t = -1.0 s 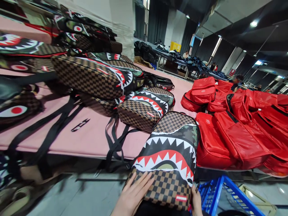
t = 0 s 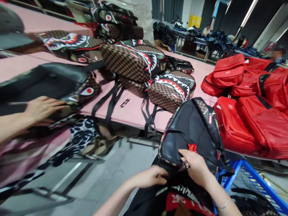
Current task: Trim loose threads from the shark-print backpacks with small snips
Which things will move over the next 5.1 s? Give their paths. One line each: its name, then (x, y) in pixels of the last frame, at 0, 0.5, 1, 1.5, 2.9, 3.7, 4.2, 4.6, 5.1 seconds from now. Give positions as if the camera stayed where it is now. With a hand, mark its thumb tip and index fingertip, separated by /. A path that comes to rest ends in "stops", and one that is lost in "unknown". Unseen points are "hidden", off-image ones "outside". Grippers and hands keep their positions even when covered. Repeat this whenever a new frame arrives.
small black snips with red ribbon: (185, 163) (217, 162) (219, 140) (185, 120) hidden (196, 138) (198, 118) (204, 128) (196, 125)
left hand: (167, 179)/(171, 178) (175, 132)/(176, 127) (179, 120)/(178, 119) (176, 117)/(176, 120) (155, 124)/(154, 120) (195, 120)/(194, 123) (194, 122)/(192, 121) stops
right hand: (185, 160)/(177, 152) (215, 154)/(210, 150) (213, 140)/(216, 135) (186, 121)/(186, 120) (219, 138)/(217, 136) (191, 136)/(190, 140) (194, 119)/(194, 120) (205, 121)/(203, 122) (197, 126)/(198, 129)

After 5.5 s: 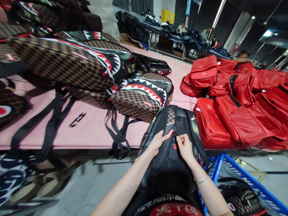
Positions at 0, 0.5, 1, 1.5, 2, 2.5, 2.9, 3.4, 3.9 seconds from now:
small black snips with red ribbon: (177, 136) (177, 136) (176, 135) (182, 128) (176, 123) (175, 125) (174, 126) (173, 125) (171, 129)
left hand: (173, 135)/(171, 134) (172, 135)/(171, 133) (172, 135)/(171, 132) (167, 131)/(168, 132) stops
right hand: (178, 137)/(179, 140) (178, 136)/(179, 140) (177, 134)/(178, 137) (179, 130)/(180, 127) (177, 125)/(175, 122) (176, 127)/(174, 125) (175, 128)/(172, 126) (175, 128)/(172, 126) (172, 131)/(169, 131)

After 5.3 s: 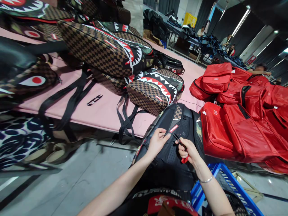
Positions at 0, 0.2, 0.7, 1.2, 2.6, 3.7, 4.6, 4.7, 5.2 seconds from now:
checkered shark-print backpack: (171, 147) (171, 146) (172, 146) (172, 146) (177, 140) (181, 139) stops
small black snips with red ribbon: (178, 141) (177, 141) (177, 139) (177, 138) (168, 153) (174, 161) (183, 145) (182, 141) (176, 138)
left hand: (171, 135)/(167, 132) (170, 132)/(168, 134) (171, 135)/(169, 134) (170, 134)/(170, 135) (150, 157)/(151, 152) (167, 164)/(166, 150) (167, 160)/(165, 150) (166, 159)/(165, 153) (154, 152)/(154, 148)
right hand: (181, 137)/(176, 143) (179, 138)/(174, 144) (178, 135)/(180, 143) (178, 134)/(180, 141) (164, 153)/(166, 161) (177, 167)/(174, 162) (183, 147)/(181, 147) (181, 144)/(180, 146) (168, 138)/(172, 144)

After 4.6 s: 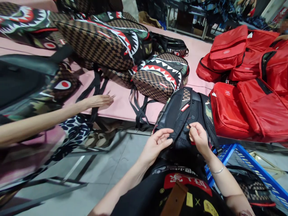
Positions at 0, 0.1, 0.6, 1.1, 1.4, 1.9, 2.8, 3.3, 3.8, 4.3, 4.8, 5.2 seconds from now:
small black snips with red ribbon: (189, 127) (188, 124) (181, 120) (185, 129) (182, 138) (183, 139) (206, 132) (226, 152) (204, 148) (198, 140) (194, 142) (196, 140)
left hand: (173, 141)/(172, 132) (173, 140)/(172, 135) (160, 134)/(161, 131) (164, 139)/(166, 131) (166, 138)/(167, 132) (167, 139)/(169, 132) (158, 134)/(159, 128) (146, 119)/(147, 114) (196, 149)/(197, 142) (184, 143)/(185, 139) (185, 145)/(186, 142) (184, 144)/(186, 142)
right hand: (188, 129)/(187, 129) (186, 126)/(186, 128) (172, 121)/(179, 126) (184, 132)/(184, 126) (181, 142)/(182, 137) (180, 144)/(180, 138) (207, 135)/(205, 134) (222, 149)/(223, 154) (196, 149)/(194, 149) (199, 143)/(196, 138) (196, 143)/(192, 140) (198, 142)/(194, 137)

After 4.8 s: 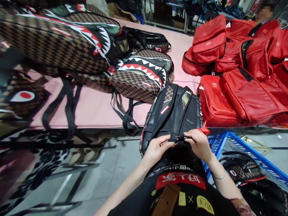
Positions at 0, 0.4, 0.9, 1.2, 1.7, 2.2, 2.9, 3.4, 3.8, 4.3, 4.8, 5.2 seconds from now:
checkered shark-print backpack: (172, 121) (172, 121) (172, 121) (172, 121) (172, 121) (175, 121) (175, 120) (175, 121) (174, 121) (178, 124) (172, 126) (170, 130)
small black snips with red ribbon: (184, 137) (186, 135) (185, 135) (185, 135) (185, 127) (184, 124) (190, 138) (187, 139) (189, 138) (221, 146) (211, 135) (203, 125)
left hand: (175, 143)/(177, 139) (174, 142)/(176, 139) (176, 142)/(178, 140) (176, 143)/(178, 141) (171, 140)/(173, 136) (171, 138)/(171, 133) (174, 139)/(174, 134) (175, 140)/(175, 135) (175, 141)/(176, 135) (151, 129)/(150, 122) (147, 114)/(146, 113) (152, 114)/(153, 113)
right hand: (187, 138)/(183, 136) (188, 137)/(184, 133) (185, 136)/(181, 133) (185, 136)/(181, 133) (182, 130)/(181, 125) (174, 126)/(181, 131) (190, 142)/(190, 136) (187, 141)/(185, 137) (187, 140)/(185, 137) (224, 140)/(223, 137) (212, 132)/(209, 131) (201, 126)/(201, 123)

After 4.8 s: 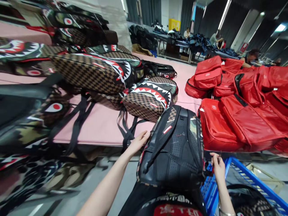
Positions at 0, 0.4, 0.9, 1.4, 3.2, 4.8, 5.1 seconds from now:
checkered shark-print backpack: (173, 148) (171, 151) (170, 151) (172, 145) (172, 141) (189, 135) (184, 131)
small black snips with red ribbon: (213, 160) (204, 148) (203, 153) (202, 144) hidden hidden hidden
left hand: (151, 134)/(149, 133) (156, 134)/(156, 133) (171, 104)/(169, 104) (172, 102)/(171, 101) unknown
right hand: (214, 156)/(211, 154) (203, 149)/(202, 145) (204, 153)/(202, 149) (204, 143)/(201, 142) (201, 144)/(199, 141) (188, 161)/(199, 152) (184, 151)/(190, 140)

